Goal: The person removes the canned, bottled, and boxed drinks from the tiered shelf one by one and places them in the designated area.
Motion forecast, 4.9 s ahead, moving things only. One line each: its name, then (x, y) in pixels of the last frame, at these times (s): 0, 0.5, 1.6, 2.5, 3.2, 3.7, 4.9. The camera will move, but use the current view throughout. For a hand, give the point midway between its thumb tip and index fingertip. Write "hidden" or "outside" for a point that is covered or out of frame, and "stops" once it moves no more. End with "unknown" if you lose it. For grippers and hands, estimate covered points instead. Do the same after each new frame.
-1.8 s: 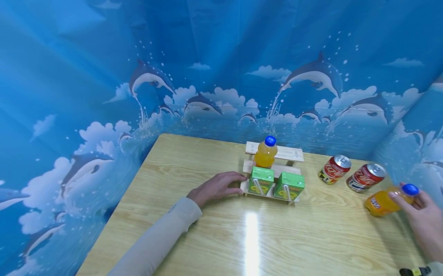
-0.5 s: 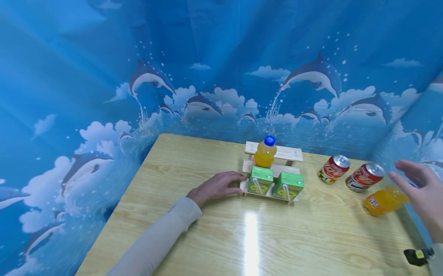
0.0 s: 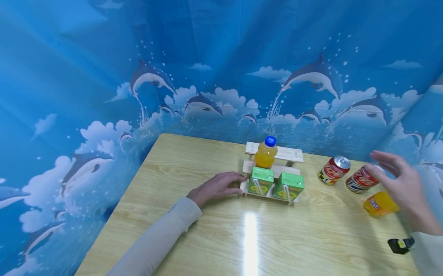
right hand: (369, 158) (345, 153) (305, 148) (281, 145) (269, 148) (265, 149) (272, 142)

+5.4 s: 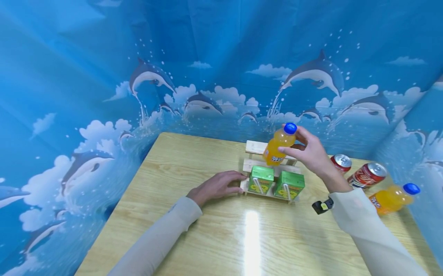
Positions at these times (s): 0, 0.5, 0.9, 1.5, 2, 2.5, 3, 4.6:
orange soda bottle with blue cap: (280, 145) (297, 143) (307, 145) (324, 149) (337, 158) (351, 165) (357, 173) (358, 188)
right hand: (281, 135) (300, 134) (313, 135) (328, 139) (343, 145) (356, 153) (363, 162) (366, 178)

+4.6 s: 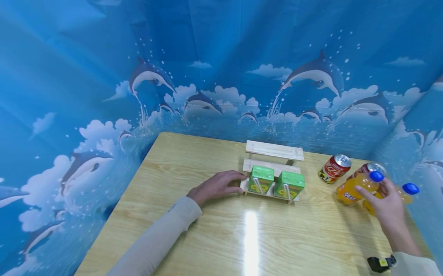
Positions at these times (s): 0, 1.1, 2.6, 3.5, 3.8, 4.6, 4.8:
right hand: (366, 178) (363, 179) (368, 157) (324, 161) (312, 165) (294, 175) (292, 176)

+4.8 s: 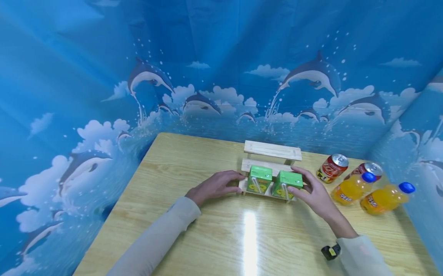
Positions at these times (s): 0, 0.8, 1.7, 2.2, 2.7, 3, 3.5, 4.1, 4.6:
green drink carton with straw: (287, 186) (288, 185) (296, 183) (308, 181) (319, 181) (325, 181) (330, 181) (329, 181) (324, 180)
right hand: (290, 176) (289, 179) (299, 176) (312, 175) (324, 174) (331, 175) (336, 175) (335, 173) (331, 172)

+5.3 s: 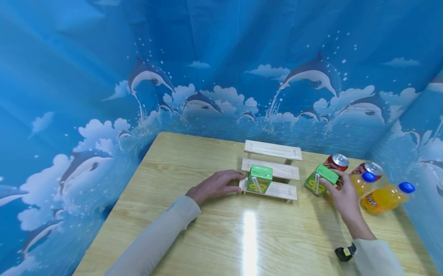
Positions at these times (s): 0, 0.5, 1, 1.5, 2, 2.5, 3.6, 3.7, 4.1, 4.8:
right hand: (328, 172) (325, 173) (325, 171) (327, 164) (325, 157) (301, 159) (264, 173) stops

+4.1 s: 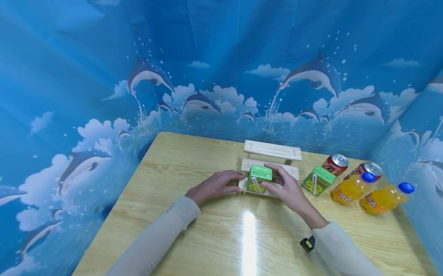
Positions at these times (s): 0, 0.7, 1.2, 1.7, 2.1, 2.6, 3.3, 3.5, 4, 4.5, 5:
green drink carton with straw: (260, 179) (259, 179) (263, 178) (273, 176) (282, 177) (298, 178) (318, 185) (322, 187) (331, 193) (343, 199) (355, 206)
right hand: (263, 174) (263, 174) (267, 172) (279, 171) (289, 171) (306, 172) (328, 180) (331, 183) (341, 189) (353, 196) (367, 200)

